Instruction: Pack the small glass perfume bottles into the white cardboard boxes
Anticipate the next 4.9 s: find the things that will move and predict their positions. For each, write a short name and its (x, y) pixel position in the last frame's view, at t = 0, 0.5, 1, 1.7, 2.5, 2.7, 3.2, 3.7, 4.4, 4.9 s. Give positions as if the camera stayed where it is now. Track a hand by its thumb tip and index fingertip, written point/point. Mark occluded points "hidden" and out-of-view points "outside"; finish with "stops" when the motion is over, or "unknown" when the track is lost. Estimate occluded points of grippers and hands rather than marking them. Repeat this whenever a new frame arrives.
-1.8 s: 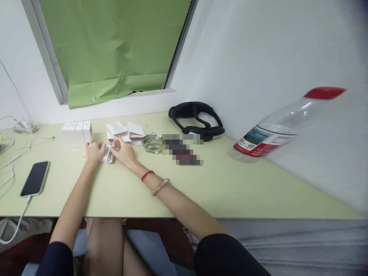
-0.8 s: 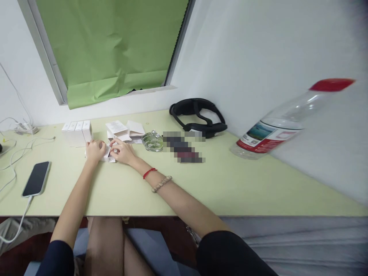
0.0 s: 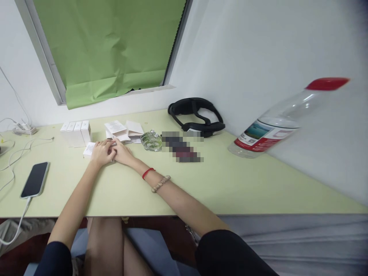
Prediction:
green item in clear wrapping: hidden hidden hidden (120, 153) (117, 152) (117, 152) (127, 152) stops
left hand: (112, 149)/(113, 145) (111, 147)/(113, 145) (116, 152)/(111, 146) (115, 152)/(111, 148) (110, 151)/(109, 147) (109, 151)/(109, 147) (104, 148)/(105, 147) (126, 154)/(124, 156) (131, 154)/(127, 148) (131, 154)/(131, 147)
right hand: (110, 154)/(109, 155) (116, 157)/(112, 150) (116, 158)/(116, 156) (122, 162)/(126, 158) unknown

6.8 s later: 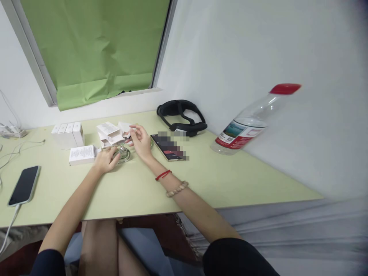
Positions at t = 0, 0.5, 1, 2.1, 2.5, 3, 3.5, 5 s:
green item in clear wrapping: (122, 154) (120, 156) (121, 159) (122, 161) (123, 160) (122, 153) (130, 152) (141, 148)
left hand: (119, 155)/(117, 153) (118, 163)/(117, 155) (115, 161)/(117, 154) (115, 163)/(116, 159) (118, 162)/(118, 155) (123, 160)/(118, 147) (119, 157)/(118, 152) (117, 158)/(118, 155)
right hand: (129, 131)/(127, 129) (123, 147)/(119, 145) (123, 138)/(118, 141) (123, 151)/(120, 150) (121, 139)/(119, 143) (118, 144)/(120, 149) (121, 144)/(125, 149) (121, 144)/(122, 146)

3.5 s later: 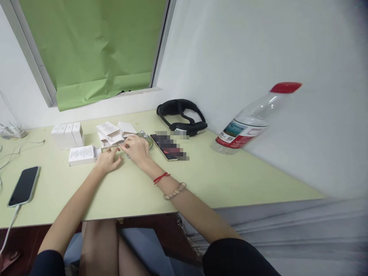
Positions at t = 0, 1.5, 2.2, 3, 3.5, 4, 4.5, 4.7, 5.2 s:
small white cardboard box: (82, 155) (82, 155) (80, 156) (85, 157) (94, 154) (94, 152) (95, 153) stops
green item in clear wrapping: (129, 152) (141, 148) stops
left hand: (119, 158)/(118, 152) (117, 158)/(118, 155) (103, 151)/(98, 148) (109, 151)/(105, 153) (106, 144)/(110, 150) (110, 148)/(110, 151) (101, 145)/(105, 144) (103, 148)/(106, 143) (105, 149)/(108, 146)
right hand: (121, 144)/(125, 149) (121, 144)/(122, 146) (127, 144)/(128, 149) (138, 131)/(135, 138) (113, 153)/(116, 158) (112, 161)/(109, 160) (111, 163)/(107, 158) (110, 162)/(109, 158) (111, 165)/(108, 160)

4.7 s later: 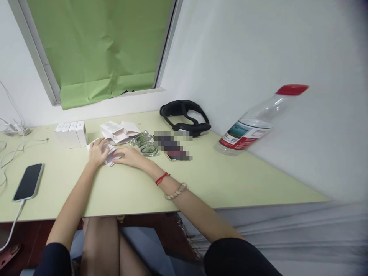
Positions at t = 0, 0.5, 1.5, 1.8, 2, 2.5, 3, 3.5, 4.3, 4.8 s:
left hand: (106, 147)/(109, 141) (108, 147)/(111, 144) (108, 146)/(111, 144) (109, 146)/(110, 145) (108, 146)/(109, 146) (105, 145)/(108, 145) (108, 145)/(111, 149) (116, 153)/(116, 150) (114, 149)/(114, 153) (108, 142)/(112, 146)
right hand: (113, 160)/(112, 157) (114, 164)/(111, 158) (112, 163)/(109, 152) (114, 157)/(108, 154) (115, 155)/(109, 156) (114, 155)/(111, 154) (114, 163)/(110, 160) (115, 159)/(112, 158) (115, 159)/(109, 159) (117, 153)/(110, 154)

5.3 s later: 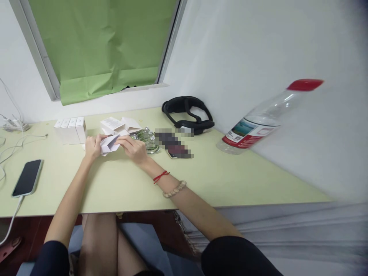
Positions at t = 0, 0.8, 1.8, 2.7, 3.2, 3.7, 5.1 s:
small white cardboard box: (95, 146) (92, 149) (94, 147) (94, 147) (94, 148) (97, 147) (103, 129)
folded white cardboard insert: (110, 143) (121, 139) (129, 115) (130, 124) (142, 125) stops
left hand: (99, 133)/(108, 138) (110, 144)/(109, 148) (110, 143)/(111, 146) (111, 143)/(111, 146) (107, 141)/(109, 140) (107, 142)/(109, 137) (109, 139)/(101, 132)
right hand: (120, 141)/(113, 144) (138, 127)/(135, 127) (128, 132)/(129, 127) (124, 140)/(123, 128) (118, 148)/(113, 144) (116, 152)/(112, 152) (122, 139)/(114, 130)

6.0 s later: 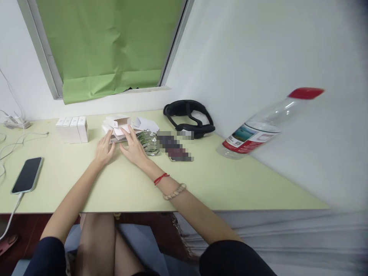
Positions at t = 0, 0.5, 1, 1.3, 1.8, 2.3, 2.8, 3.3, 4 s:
left hand: (114, 143)/(113, 131) (114, 145)/(115, 139) (119, 149)/(119, 138) (115, 148)/(117, 139) (95, 140)/(91, 126) (92, 140)/(85, 125) (90, 137)/(84, 124) (90, 136)/(85, 126) (88, 136)/(85, 131)
right hand: (120, 144)/(120, 129) (121, 146)/(122, 130) (122, 145)/(122, 131) (124, 145)/(124, 130) (122, 146)/(120, 137) (122, 146)/(120, 136) (122, 146)/(118, 138) (121, 146)/(117, 139) (120, 146)/(117, 142)

